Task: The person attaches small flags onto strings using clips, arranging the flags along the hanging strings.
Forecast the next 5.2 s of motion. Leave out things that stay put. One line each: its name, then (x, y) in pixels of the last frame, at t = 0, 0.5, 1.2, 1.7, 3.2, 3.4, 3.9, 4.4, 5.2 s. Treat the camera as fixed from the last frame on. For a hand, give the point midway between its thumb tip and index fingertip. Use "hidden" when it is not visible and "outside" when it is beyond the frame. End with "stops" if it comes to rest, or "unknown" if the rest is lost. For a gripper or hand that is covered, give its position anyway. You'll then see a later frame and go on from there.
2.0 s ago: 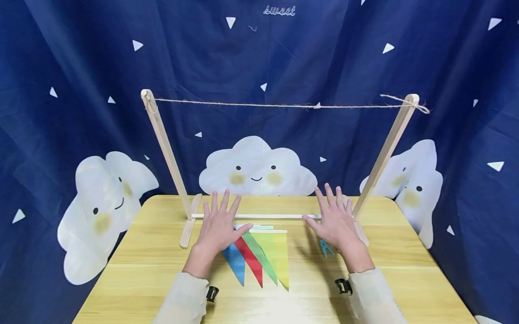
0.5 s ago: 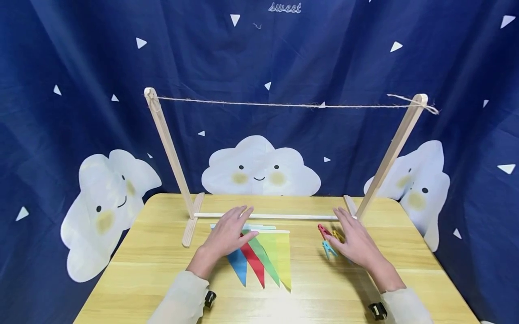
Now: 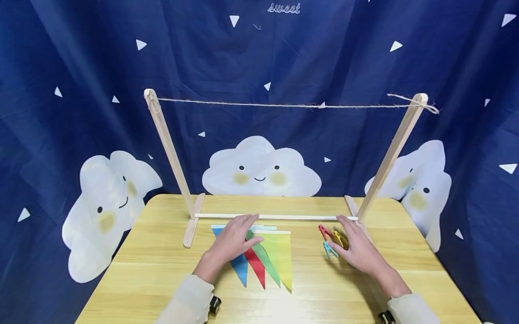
right hand: (333, 230) (337, 240) (346, 250) (346, 258) (347, 262) stops

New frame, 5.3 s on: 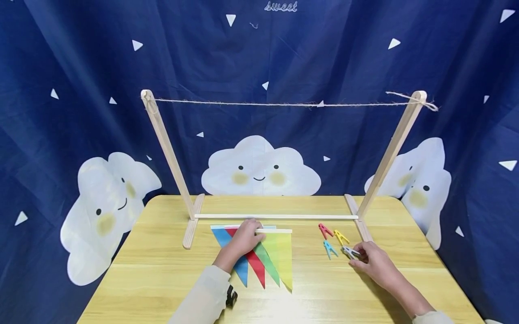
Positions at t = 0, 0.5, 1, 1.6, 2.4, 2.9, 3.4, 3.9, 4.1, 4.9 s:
yellow triangular flag: (280, 249) (281, 249) (281, 250) (283, 249) (285, 240) (289, 233) (291, 228) (293, 219) (295, 216) (305, 205)
grey clothespin: (351, 253) (352, 248) (351, 245) (350, 240) (353, 227) (357, 218) (358, 211) (357, 204) (358, 199) (362, 185)
left hand: (262, 237) (265, 234) (267, 232) (268, 231) (271, 225) (276, 219) (278, 214) (281, 207) (283, 202) (293, 190)
right hand: (352, 260) (353, 255) (352, 250) (352, 243) (356, 230) (360, 220) (362, 215) (362, 206) (363, 202) (368, 187)

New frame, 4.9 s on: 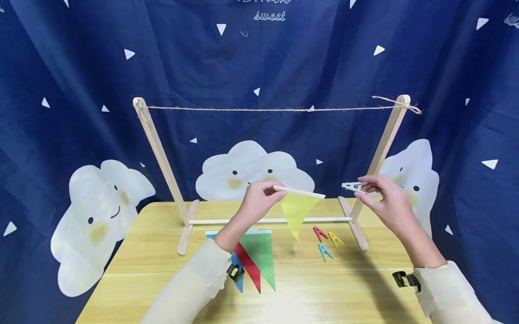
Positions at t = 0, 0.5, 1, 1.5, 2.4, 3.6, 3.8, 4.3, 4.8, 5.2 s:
yellow triangular flag: (298, 207) (306, 200) (313, 185) (321, 173) (337, 161) (353, 143) (355, 141) (360, 137) (364, 134) (367, 133)
grey clothespin: (353, 186) (358, 175) (364, 162) (372, 150) (384, 130) (391, 101) (392, 98) (389, 96) (384, 96) (382, 97)
left hand: (286, 193) (293, 185) (301, 169) (308, 157) (324, 145) (337, 126) (338, 124) (344, 121) (347, 118) (348, 117)
right hand: (358, 188) (366, 177) (373, 163) (379, 150) (392, 128) (400, 96) (401, 93) (398, 91) (391, 88) (387, 87)

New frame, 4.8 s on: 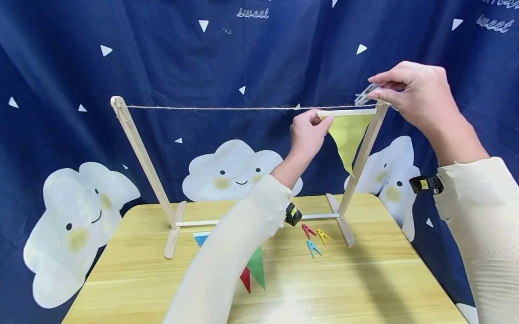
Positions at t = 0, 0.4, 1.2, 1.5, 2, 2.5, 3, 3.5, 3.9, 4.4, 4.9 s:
right hand: (372, 86) (369, 86) (367, 89) (367, 90) (366, 92) (363, 96) (362, 97) (361, 97) (362, 96) (363, 96) (366, 95)

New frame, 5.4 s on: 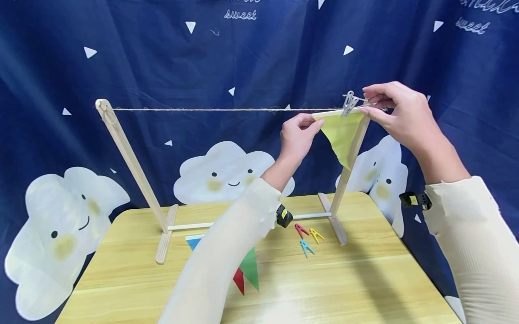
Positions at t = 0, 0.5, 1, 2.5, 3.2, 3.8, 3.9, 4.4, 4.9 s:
left hand: (321, 119) (313, 124) (305, 134) (269, 175) (249, 193) (240, 207) (239, 209) (237, 220) (231, 228)
right hand: (364, 100) (363, 116) (352, 141) (323, 194) (314, 212) (311, 226) (310, 229) (306, 237) (304, 245)

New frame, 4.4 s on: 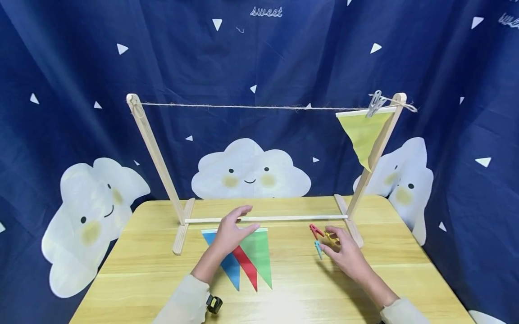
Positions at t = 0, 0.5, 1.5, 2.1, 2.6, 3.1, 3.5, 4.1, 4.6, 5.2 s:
green triangular flag: (257, 249) (257, 249) (257, 249) (257, 249) (257, 249) (257, 238) (257, 239) (256, 238) (258, 238) (259, 242)
left hand: (254, 217) (247, 224) (244, 232) (243, 233) (242, 231) (242, 233) (243, 234) stops
right hand: (322, 238) (320, 246) (320, 253) stops

